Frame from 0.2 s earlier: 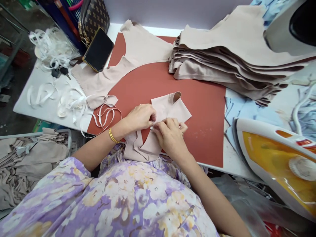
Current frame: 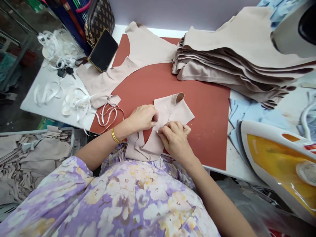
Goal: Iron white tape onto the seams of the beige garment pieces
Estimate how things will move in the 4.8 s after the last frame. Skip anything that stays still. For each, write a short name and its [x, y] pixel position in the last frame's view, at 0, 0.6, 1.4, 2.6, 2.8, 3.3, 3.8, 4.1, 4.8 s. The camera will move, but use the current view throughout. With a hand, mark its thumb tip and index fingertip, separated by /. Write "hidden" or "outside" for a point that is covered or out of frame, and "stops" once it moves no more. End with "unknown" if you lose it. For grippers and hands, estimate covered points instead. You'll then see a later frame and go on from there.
beige garment piece with folded loop: [159, 126] [164, 125] [161, 127] [165, 126] [164, 128] [169, 126] [169, 122] [169, 124] [169, 125]
left hand: [152, 122]/[155, 121] [156, 126]/[170, 130] [122, 153]/[134, 150] [139, 143]/[136, 148] [150, 156]/[142, 163] [167, 158]/[177, 149] [179, 143]/[170, 143] [173, 137]/[169, 142] [169, 138]/[164, 144]
right hand: [159, 131]/[159, 134] [223, 198]/[226, 209] [155, 165]/[151, 162] [165, 162]/[159, 157] [165, 162]/[161, 158] [176, 156]/[171, 162] [173, 150]/[180, 141] [181, 148]/[185, 143] [177, 152]/[177, 146]

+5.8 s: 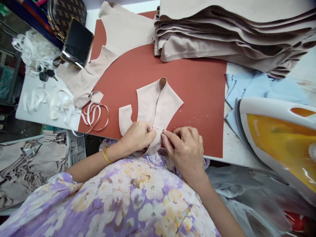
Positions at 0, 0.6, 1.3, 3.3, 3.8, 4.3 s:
beige garment piece with folded loop: [155, 115] [155, 114] [155, 115] [155, 104] [151, 111] [148, 117]
yellow and white iron: [282, 142] [282, 142] [282, 142] [220, 138] hidden hidden
left hand: [154, 131]/[150, 139] [154, 130]/[149, 139] [153, 133]/[147, 134] [167, 140]/[164, 124] [134, 109]/[139, 103] [117, 123]/[118, 125]
right hand: [165, 135]/[165, 133] [162, 130]/[166, 132] [162, 128]/[166, 134] [199, 153]/[182, 127] unknown

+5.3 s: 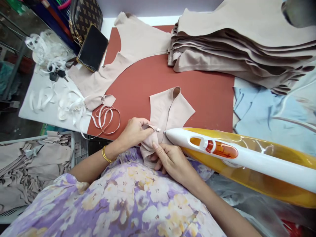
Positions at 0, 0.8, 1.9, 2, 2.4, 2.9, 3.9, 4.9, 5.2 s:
left hand: [157, 129]/[154, 130] [156, 130]/[148, 135] [156, 129]/[149, 136] [156, 129]/[149, 136] [156, 130]/[149, 135] [150, 129]/[148, 131] [148, 128]/[146, 131] [148, 127]/[145, 129] [148, 127]/[145, 129]
right hand: [152, 144]/[153, 158] [163, 153]/[158, 146] [167, 153]/[159, 133] [166, 152]/[158, 133] [166, 151]/[159, 132] [167, 151]/[159, 132] [168, 147]/[159, 132] unknown

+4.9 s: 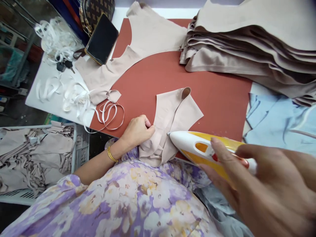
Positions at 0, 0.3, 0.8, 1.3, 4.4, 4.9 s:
beige garment piece with folded loop: [168, 123] [168, 123] [169, 119] [168, 119] [157, 139] [157, 139]
yellow and white iron: hidden hidden [213, 155] [212, 156] hidden [162, 94]
left hand: [152, 127]/[148, 128] [151, 126]/[148, 128] [152, 127]/[148, 128] [152, 126]/[148, 128] [157, 141]/[150, 130] unknown

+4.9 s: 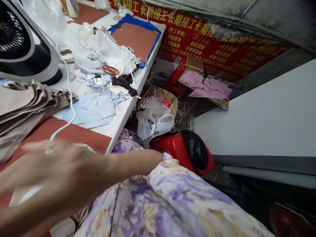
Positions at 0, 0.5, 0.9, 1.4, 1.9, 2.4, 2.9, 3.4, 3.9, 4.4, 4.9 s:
yellow and white iron: [44, 178] [49, 181] [56, 187] [63, 188] [59, 188] [55, 189] [52, 192] [43, 194] [43, 192] [42, 193] [38, 197]

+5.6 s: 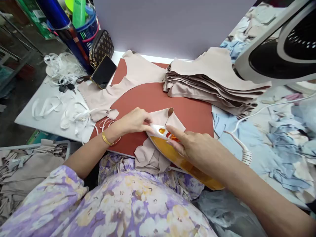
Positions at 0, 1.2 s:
yellow and white iron: [188, 155] [203, 158]
left hand: [154, 130]/[151, 126] [159, 137]/[159, 131]
right hand: [171, 140]/[169, 130] [185, 142]/[179, 136]

